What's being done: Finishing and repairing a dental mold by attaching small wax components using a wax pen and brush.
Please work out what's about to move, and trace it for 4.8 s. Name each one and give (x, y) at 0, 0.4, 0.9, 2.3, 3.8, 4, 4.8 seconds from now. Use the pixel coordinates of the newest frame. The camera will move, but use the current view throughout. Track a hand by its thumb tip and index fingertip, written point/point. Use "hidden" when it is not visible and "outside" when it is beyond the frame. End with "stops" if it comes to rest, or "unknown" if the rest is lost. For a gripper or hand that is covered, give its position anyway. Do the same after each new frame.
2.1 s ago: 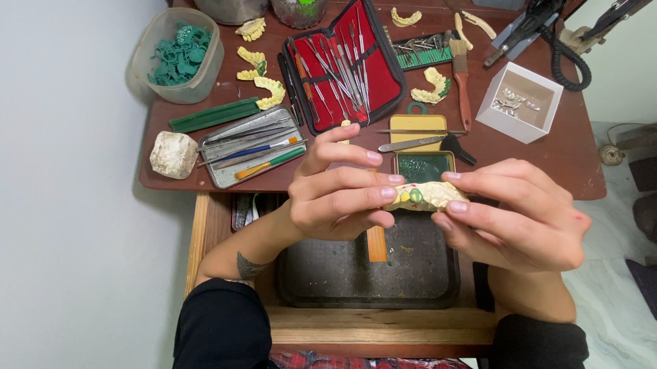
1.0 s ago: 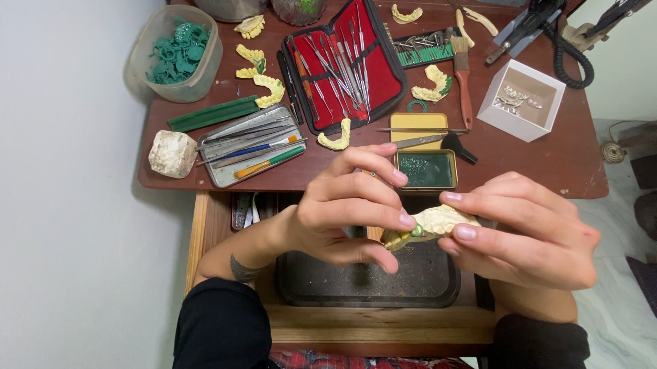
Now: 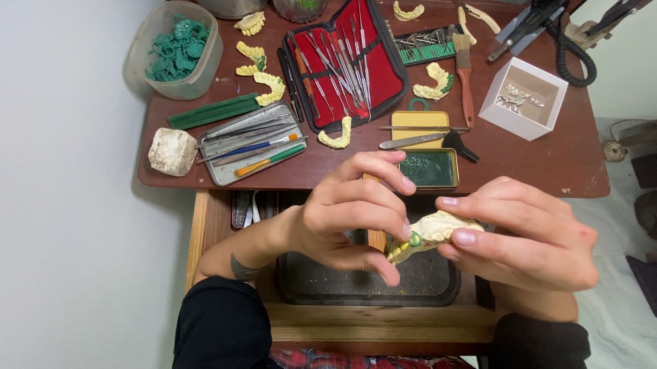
yellow plaster dental mold: (435, 230) (441, 240) (450, 249) (438, 236) (421, 211) (429, 209) (432, 223)
left hand: (394, 285)/(408, 234) (398, 286)/(408, 239) (410, 269)/(416, 238) (400, 235)/(397, 221) (395, 246)/(395, 232) (393, 235)/(394, 224) (406, 232)/(389, 209)
right hand: (441, 244)/(456, 232) (446, 261)/(475, 250) (449, 268)/(493, 265) (438, 264)/(475, 272) (435, 216)/(450, 211) (451, 224)/(463, 220) (456, 245)/(457, 251)

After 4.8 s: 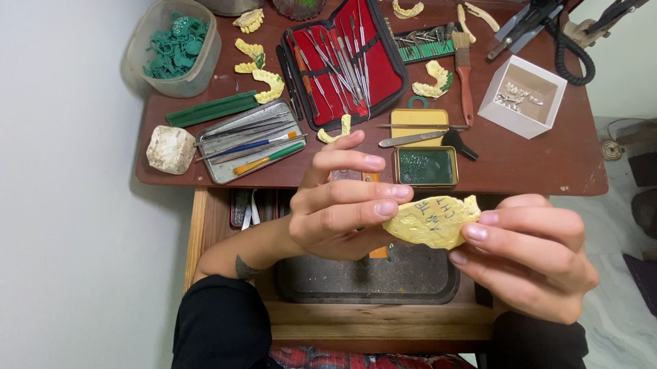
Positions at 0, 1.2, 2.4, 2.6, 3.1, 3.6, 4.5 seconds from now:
yellow plaster dental mold: (431, 221) (406, 215) (430, 204) (425, 215) (419, 226) (422, 223) (432, 209)
small green wax tooth cap: hidden hidden (437, 220) (435, 224) (431, 228) (434, 229) (424, 226)
left hand: (406, 231)/(388, 207) (404, 241)/(387, 199) (410, 237)/(402, 205) (415, 250)/(403, 215) (415, 268)/(399, 225) (407, 250)/(397, 210) (400, 226)/(401, 201)
right hand: (456, 244)/(456, 250) (407, 238)/(414, 224) (449, 216)/(441, 215) (449, 222)/(438, 215) (436, 231)/(435, 217) (434, 236)/(450, 222) (439, 233)/(460, 238)

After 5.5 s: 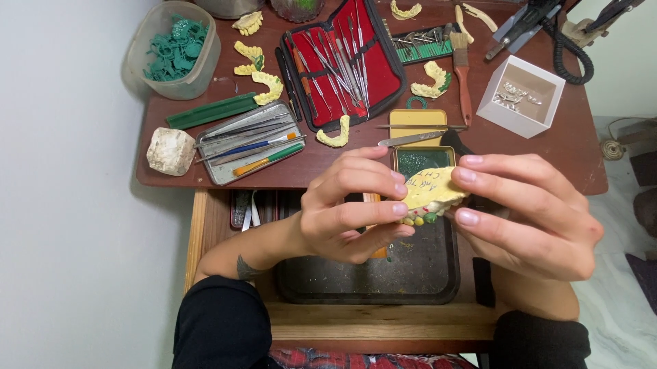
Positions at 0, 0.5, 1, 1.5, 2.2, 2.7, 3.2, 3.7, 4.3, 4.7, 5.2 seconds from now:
yellow plaster dental mold: (431, 194) (431, 202) (369, 147) (363, 145) (356, 143) (370, 143) (405, 147) (431, 199) (429, 224) (434, 239) (433, 252)
small green wax tooth cap: (430, 217) (403, 208) (375, 199) (344, 189) (354, 211) (347, 198) (372, 160) (405, 192) (402, 219) (405, 237) (406, 245)
left hand: (411, 229)/(401, 208) (402, 211)/(412, 206) (340, 181)/(334, 173) (341, 210)/(337, 178) (352, 228)/(342, 188) (355, 222)/(338, 190) (384, 174)/(368, 161) (401, 203)/(402, 193) (403, 229)/(406, 208) (405, 243)/(403, 223) (402, 249)/(402, 235)
right hand: (454, 215)/(461, 208) (425, 213)/(444, 209) (376, 149)/(380, 132) (367, 145)/(366, 138) (369, 148)/(365, 136) (372, 153)/(370, 136) (402, 151)/(416, 139) (430, 191)/(446, 205) (440, 244)/(451, 237) (452, 277)/(453, 272) (467, 290)/(460, 282)

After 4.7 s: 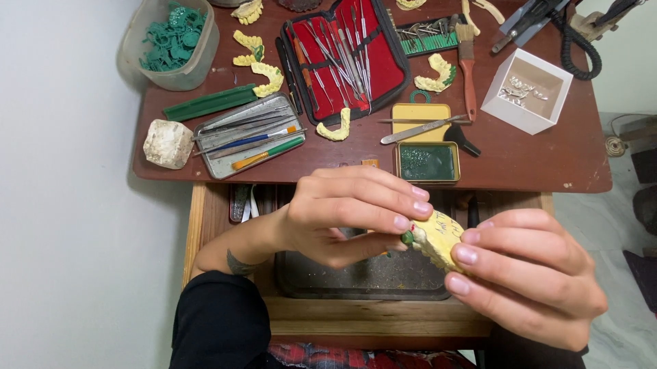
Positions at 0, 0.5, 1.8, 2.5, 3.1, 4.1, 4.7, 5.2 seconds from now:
yellow plaster dental mold: (438, 240) (436, 254) (416, 236) (423, 243) (417, 248) (414, 240) (413, 244) (414, 247)
small green wax tooth cap: (408, 238) (409, 245) (433, 226) (436, 225) (429, 230) (422, 218) (419, 219) (428, 227)
left hand: (408, 244)/(407, 224) (405, 250)/(406, 236) (395, 265)/(397, 229) (413, 275)/(407, 240) (425, 271)/(403, 247) (411, 268)/(395, 232) (411, 271)/(392, 223) (401, 275)/(396, 227)
right hand: (455, 278)/(456, 273) (471, 292)/(463, 284) (420, 247)/(451, 225) (443, 231)/(445, 214) (434, 232)/(436, 219) (427, 221)/(433, 210) (422, 229)/(431, 209) (434, 243)/(446, 220)

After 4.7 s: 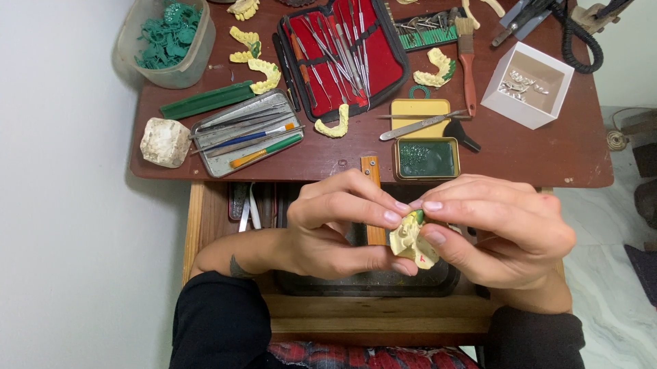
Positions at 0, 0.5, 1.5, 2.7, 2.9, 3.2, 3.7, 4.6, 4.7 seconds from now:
yellow plaster dental mold: (413, 241) (414, 244) (413, 242) (424, 261) (423, 259) (418, 260) (416, 264) (396, 252) (396, 251)
small green wax tooth cap: (419, 216) (427, 224) (434, 239) (422, 236) (418, 230) (418, 227) (424, 236) (423, 248) (424, 246)
left hand: (410, 269)/(391, 221) (400, 272)/(395, 225) (390, 250)/(402, 228) (405, 292)/(396, 235) (393, 284)/(390, 222) (377, 258)/(393, 203) (377, 240)/(406, 203) (384, 215)/(432, 185) (382, 214)/(425, 191)
right hand: (422, 226)/(430, 205) (434, 240)/(446, 216) (425, 247)/(445, 240) (439, 264)/(433, 221) (441, 305)/(430, 221) (424, 308)/(432, 217) (435, 310)/(438, 222) (399, 283)/(437, 241) (397, 275)/(436, 241)

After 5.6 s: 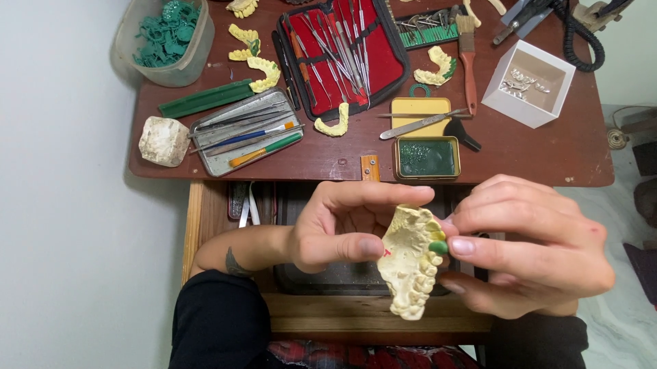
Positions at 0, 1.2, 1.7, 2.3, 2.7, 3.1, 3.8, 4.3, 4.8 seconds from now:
yellow plaster dental mold: (413, 260) (407, 234) (407, 238) (411, 237) (410, 238) (417, 258) (424, 248) (420, 250) (417, 225)
small green wax tooth cap: (438, 248) (432, 244) (431, 245) (436, 251) (435, 253) (444, 253) (435, 228) (431, 231) (432, 210)
left hand: (384, 250)/(425, 194) (364, 224)/(417, 200) (362, 236)/(414, 202) (377, 222)/(424, 202) (382, 218)/(426, 205) (380, 289)/(402, 232) (418, 281)/(404, 248) (411, 261)/(401, 254) (418, 251)/(391, 223)
right hand: (439, 271)/(454, 241) (438, 249)/(438, 235) (436, 245)/(440, 236) (440, 253)/(451, 240) (442, 253)/(452, 244) (460, 252)/(462, 244) (448, 232)/(455, 226) (447, 231)/(450, 228) (431, 230)/(446, 205)

